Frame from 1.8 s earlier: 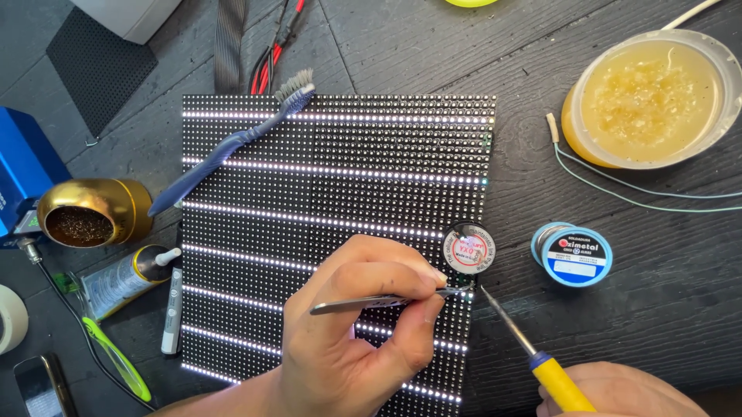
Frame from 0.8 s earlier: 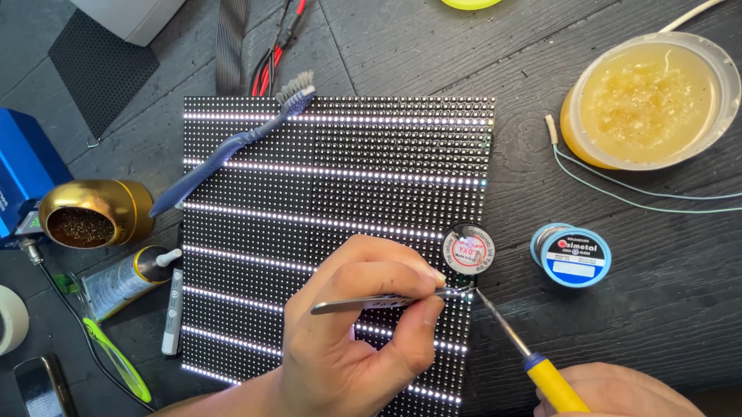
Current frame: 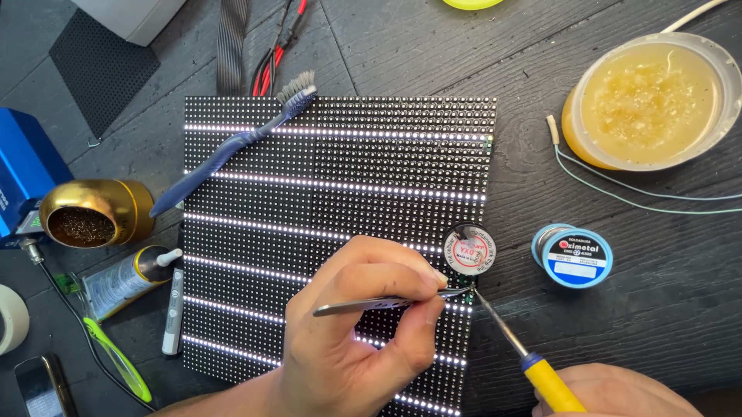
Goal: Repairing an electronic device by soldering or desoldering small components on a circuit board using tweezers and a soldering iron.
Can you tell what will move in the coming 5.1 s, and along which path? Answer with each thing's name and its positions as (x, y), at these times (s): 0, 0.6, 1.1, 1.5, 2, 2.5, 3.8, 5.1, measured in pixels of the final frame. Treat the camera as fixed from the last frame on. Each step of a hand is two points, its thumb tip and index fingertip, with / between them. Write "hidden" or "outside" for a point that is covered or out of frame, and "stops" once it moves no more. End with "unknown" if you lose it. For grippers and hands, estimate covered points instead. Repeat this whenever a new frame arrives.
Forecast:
curved metal tweezers: (390, 302) (388, 303) (388, 303) (387, 305) (386, 305) (386, 304) (361, 307) (304, 280)
yellow-handled soldering iron: (540, 373) (539, 373) (539, 373) (539, 373) (546, 373) (550, 374) (543, 382) (522, 377)
left hand: (433, 296)/(427, 288) (430, 296)/(424, 289) (430, 296)/(424, 289) (431, 298)/(424, 292) (432, 297)/(421, 290) (432, 297)/(421, 290) (401, 319)/(399, 297) (337, 297)/(336, 265)
right hand: (538, 414)/outside (538, 414)/outside (534, 413)/outside (533, 414)/outside (531, 414)/outside (535, 415)/outside outside outside

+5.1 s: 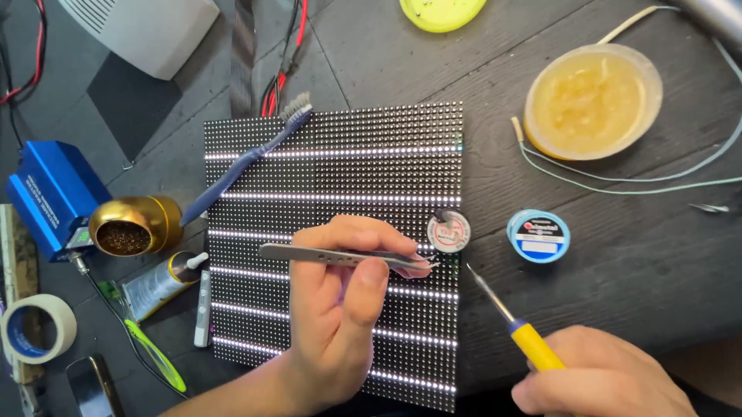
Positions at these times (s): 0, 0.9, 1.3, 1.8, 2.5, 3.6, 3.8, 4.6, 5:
curved metal tweezers: (345, 257) (383, 249) (392, 255) stops
yellow-handled soldering iron: (527, 338) (520, 343) (521, 339) (517, 335) (508, 333) (507, 337) (507, 339) (512, 361) (510, 353)
left hand: (371, 269)/(369, 245) (413, 251)/(413, 233) (423, 252)/(422, 235) (415, 254)/(419, 236) stops
right hand: outside/(519, 394) (538, 404)/(518, 394) (539, 395)/(520, 391) (537, 398)/(518, 387) (525, 388)/(510, 384) (530, 393)/(512, 389) (533, 397)/(511, 390) outside/(525, 401) (538, 412)/(521, 389)

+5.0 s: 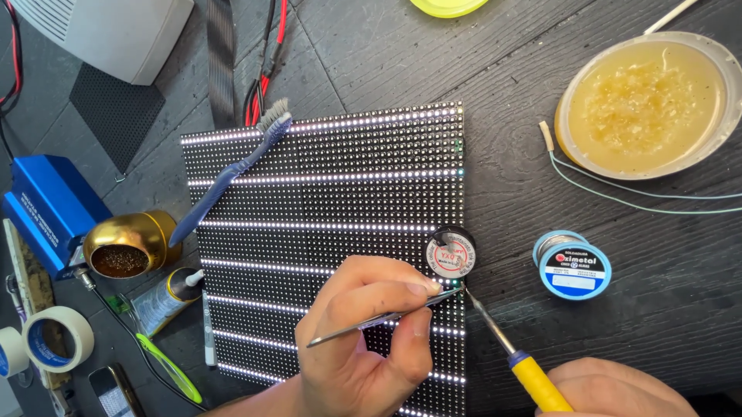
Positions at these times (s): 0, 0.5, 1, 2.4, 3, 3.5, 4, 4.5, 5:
curved metal tweezers: (383, 319) (383, 319) (384, 319) (386, 324) outside outside outside outside (329, 360)
yellow-handled soldering iron: (527, 371) (526, 370) (527, 371) (552, 375) outside outside outside outside (540, 405)
left hand: (417, 306)/(415, 294) (419, 307)/(413, 295) (419, 306)/(414, 296) (421, 322)/(416, 304) outside outside outside unknown
right hand: outside/(539, 412) outside outside/(537, 414) outside outside outside outside unknown

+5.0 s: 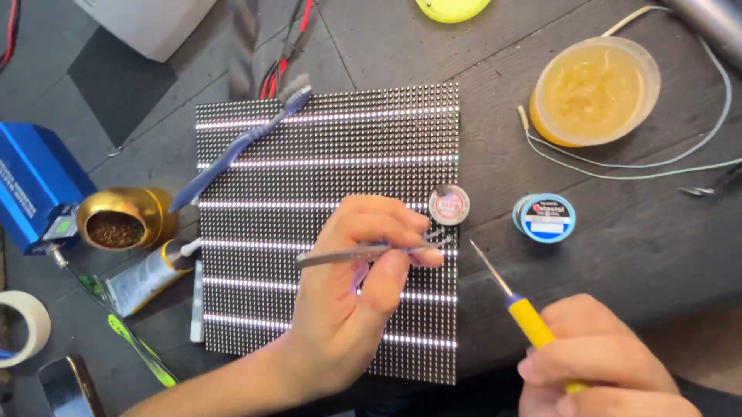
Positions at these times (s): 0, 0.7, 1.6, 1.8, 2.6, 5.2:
curved metal tweezers: (371, 250) (393, 232) (401, 251) (398, 249) (400, 233) (399, 232)
yellow-handled soldering iron: (524, 314) (520, 304) (515, 314) (515, 314) (524, 333) (515, 359)
left hand: (395, 254)/(420, 245) (421, 236)/(419, 219) (426, 242)/(432, 236) (420, 240)/(428, 231) (422, 229)/(426, 215) (422, 227)/(426, 218)
right hand: (530, 380)/(573, 409) (553, 369)/(527, 364) (557, 374)/(527, 366) (555, 376)/(528, 366) (534, 381)/(548, 384) (648, 384)/(690, 392)

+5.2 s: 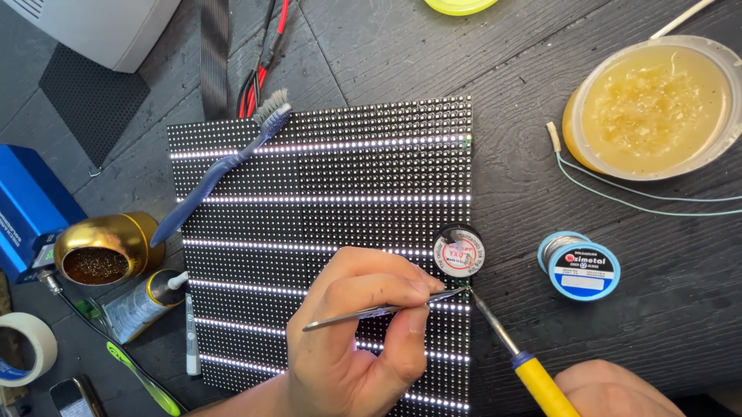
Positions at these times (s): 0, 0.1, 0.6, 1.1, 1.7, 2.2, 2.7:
right hand: (682, 410)/outside outside unknown

